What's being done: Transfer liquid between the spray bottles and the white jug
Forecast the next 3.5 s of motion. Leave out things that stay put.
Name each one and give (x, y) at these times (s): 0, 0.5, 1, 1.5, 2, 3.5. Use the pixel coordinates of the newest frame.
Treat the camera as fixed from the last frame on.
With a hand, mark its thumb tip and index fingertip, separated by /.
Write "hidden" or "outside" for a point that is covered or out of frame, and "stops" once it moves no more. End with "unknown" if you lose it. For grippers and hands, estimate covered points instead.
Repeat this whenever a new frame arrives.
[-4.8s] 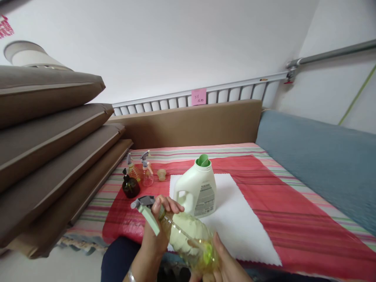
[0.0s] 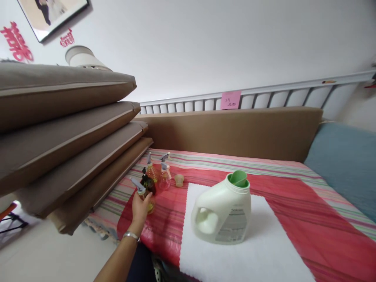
left hand: (150, 192)/(146, 192) (152, 193)/(146, 190) (146, 202)/(135, 193) (230, 217)/(239, 248) (205, 201)/(219, 239) (214, 228)/(191, 182)

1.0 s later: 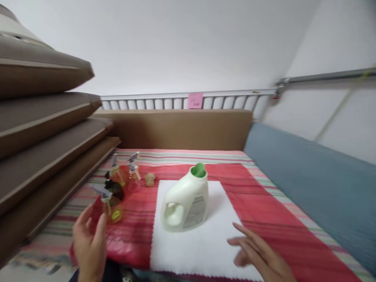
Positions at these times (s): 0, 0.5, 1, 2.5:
left hand: (108, 212)/(93, 204) (190, 207)/(197, 234) (168, 198)/(180, 231) (176, 222)/(155, 182)
right hand: (242, 242)/(233, 228) (261, 218)/(240, 209) (287, 212)/(248, 218) (262, 230)/(281, 195)

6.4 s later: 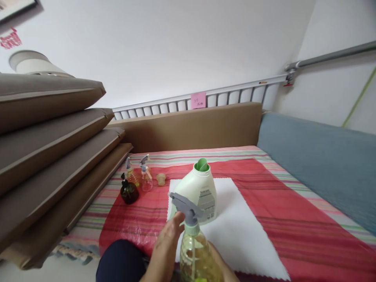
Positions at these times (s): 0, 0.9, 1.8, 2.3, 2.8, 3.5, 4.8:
yellow-green clear bottle: hidden (198, 264) (199, 263) (200, 256) (202, 249) (151, 227) (167, 191)
grey and green spray head with tube: hidden (187, 229) (130, 180) (154, 194) stops
white jug with green spout: (197, 193) (197, 193) (197, 193) (197, 193) (197, 193) (197, 193) (218, 205)
left hand: (174, 222)/(184, 211) (189, 239)/(189, 222) (131, 187)/(134, 187) (154, 193)/(155, 195) (156, 197)/(154, 193) (157, 230)/(146, 217) (178, 198)/(171, 184)

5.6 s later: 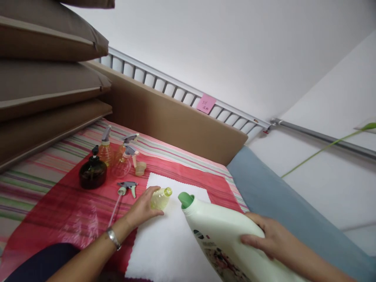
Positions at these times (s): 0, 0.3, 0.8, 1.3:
white jug with green spout: (235, 243) (233, 239) (232, 236) (232, 234)
right hand: (240, 234)/(237, 232) (233, 227)/(232, 223) (228, 221)/(225, 214) (226, 218)/(227, 214)

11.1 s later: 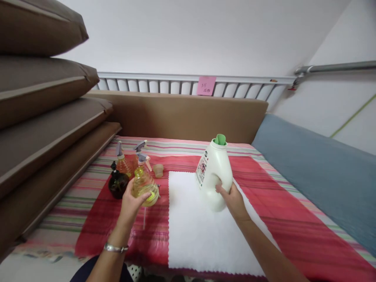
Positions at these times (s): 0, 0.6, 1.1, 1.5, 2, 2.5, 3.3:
yellow-green clear bottle: (145, 187) (121, 194) (125, 194) (130, 194) (169, 224) (194, 226) (199, 230)
grey and green spray head with tube: (150, 192) (150, 192) (148, 190) (179, 200) (241, 232) (287, 262) (308, 268)
left hand: (150, 190)/(139, 177) (127, 194)/(115, 186) (130, 194)/(117, 184) (136, 195)/(124, 183) (173, 229)/(161, 206) (203, 239)/(191, 212) (207, 241)/(196, 215)
right hand: (218, 184)/(221, 181) (172, 202)/(167, 200) (147, 194)/(145, 195) (177, 199)/(175, 191) (234, 211)/(222, 205) (266, 255)/(266, 244) (288, 270)/(280, 247)

